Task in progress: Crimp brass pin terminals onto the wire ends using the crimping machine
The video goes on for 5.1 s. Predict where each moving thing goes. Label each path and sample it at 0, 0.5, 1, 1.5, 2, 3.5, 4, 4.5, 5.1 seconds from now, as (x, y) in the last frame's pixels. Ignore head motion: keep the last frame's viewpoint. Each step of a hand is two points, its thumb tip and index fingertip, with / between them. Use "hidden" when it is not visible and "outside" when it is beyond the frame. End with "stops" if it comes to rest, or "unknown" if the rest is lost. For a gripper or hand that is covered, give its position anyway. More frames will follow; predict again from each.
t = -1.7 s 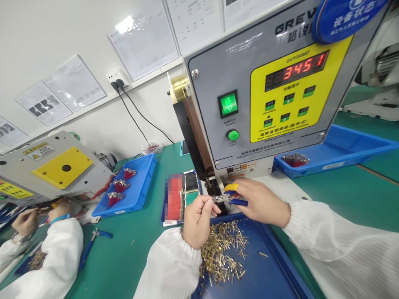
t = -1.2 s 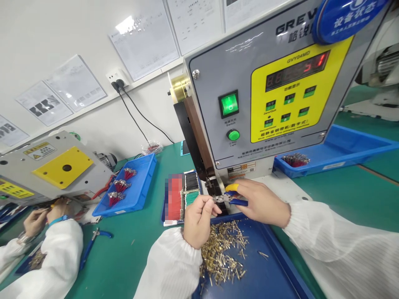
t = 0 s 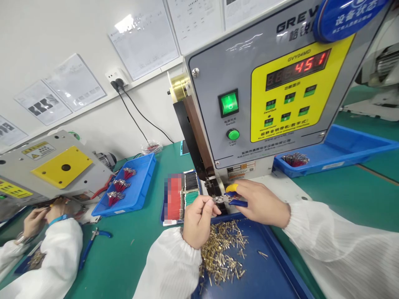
blue-handled cutting pliers: (228, 199) (227, 199) (227, 199) (227, 199) (228, 203) (376, 218) stops
short thin wires: (212, 200) (212, 200) (212, 200) (212, 201) (210, 205) (194, 197) hidden hidden hidden
red, green and black wire set with terminal: hidden hidden hidden hidden hidden hidden hidden (229, 192) (212, 190)
left hand: (211, 200)/(216, 207) (211, 200)/(216, 207) (212, 201)/(216, 206) (212, 201)/(216, 207) (207, 200)/(210, 206) (192, 192)/(194, 195) unknown
right hand: (234, 200)/(229, 194) (233, 201)/(228, 194) (234, 201)/(228, 194) (233, 201)/(226, 192) (224, 209)/(230, 221) (233, 229)/(231, 227) (203, 221)/(207, 228) (220, 185)/(219, 185) (216, 185)/(218, 184)

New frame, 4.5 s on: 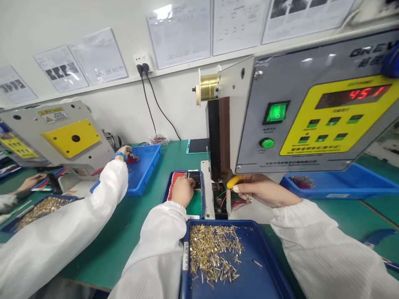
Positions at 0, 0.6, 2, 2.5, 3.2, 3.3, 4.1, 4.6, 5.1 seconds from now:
red, green and black wire set with terminal: (239, 196) (222, 191) (218, 187) (216, 186) (216, 185) (216, 185) (240, 198) hidden hidden
left hand: (192, 184)/(195, 185) (191, 182)/(194, 186) (205, 183)/(210, 181) (204, 183)/(210, 182) (204, 184)/(210, 182) (204, 184)/(210, 183) (202, 182)/(205, 181) (201, 181)/(206, 181) (192, 186)/(195, 189)
right hand: (232, 188)/(229, 188) (228, 187)/(229, 187) (223, 181)/(225, 187) (222, 180)/(224, 185) (222, 180)/(224, 186) (222, 181)/(224, 186) (249, 192)/(248, 195) (256, 262)/(248, 263) (236, 239)/(240, 243)

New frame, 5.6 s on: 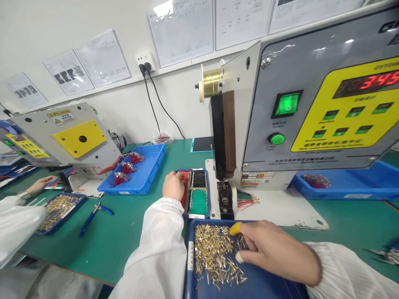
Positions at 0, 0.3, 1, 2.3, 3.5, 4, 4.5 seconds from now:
short colored wire set: (183, 177) (180, 180) (192, 180) (199, 183) (215, 181) stops
brass pin terminal: hidden (236, 248) (235, 242) (228, 232) (226, 182) stops
left hand: (182, 180)/(185, 177) (176, 183)/(180, 184) (189, 182)/(194, 182) (196, 182)/(199, 185) (209, 182)/(214, 181) stops
right hand: (242, 247)/(251, 248) (242, 245)/(247, 251) (238, 240)/(246, 248) (238, 233)/(234, 238) (229, 181)/(230, 187) stops

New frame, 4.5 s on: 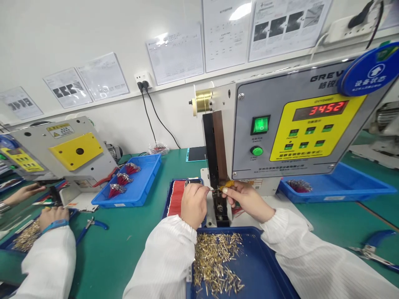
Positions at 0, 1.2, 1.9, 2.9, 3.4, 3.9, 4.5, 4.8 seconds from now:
short colored wire set: (211, 190) (212, 190) (213, 190) (214, 190) (234, 197) (241, 201) (240, 204) hidden
brass pin terminal: (220, 190) (220, 190) (220, 190) (220, 190) (241, 195) (249, 200) hidden hidden
right hand: (222, 187)/(225, 194) (222, 188)/(226, 193) (222, 187)/(226, 193) (222, 188)/(227, 195) (240, 192)/(244, 198) (248, 196)/(251, 203) (232, 252)/(240, 253) (234, 252)/(242, 254)

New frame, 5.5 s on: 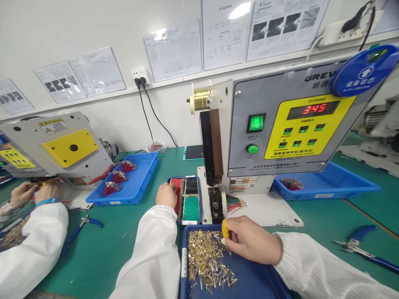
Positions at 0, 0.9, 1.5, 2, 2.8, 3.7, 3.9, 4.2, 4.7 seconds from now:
short colored wire set: hidden (195, 195) (195, 194) (194, 193) (192, 192) (193, 191) (195, 193) (196, 192) (203, 188)
brass pin terminal: (223, 238) (222, 235) (222, 235) (221, 235) (221, 236) (222, 236) (220, 232) (212, 215) (215, 189)
left hand: (172, 189)/(176, 192) (192, 194)/(194, 197) (191, 193)/(193, 195) (192, 191)/(195, 190) (189, 189)/(192, 192) (190, 188)/(192, 191) (191, 187)/(194, 190) (193, 187)/(195, 190) (197, 186)/(200, 188)
right hand: (227, 238)/(229, 242) (224, 235)/(228, 239) (225, 235)/(228, 240) (225, 234)/(227, 239) (226, 235)/(226, 239) (225, 234)/(226, 239) (220, 233)/(224, 237) (214, 222)/(214, 217) (216, 192)/(219, 195)

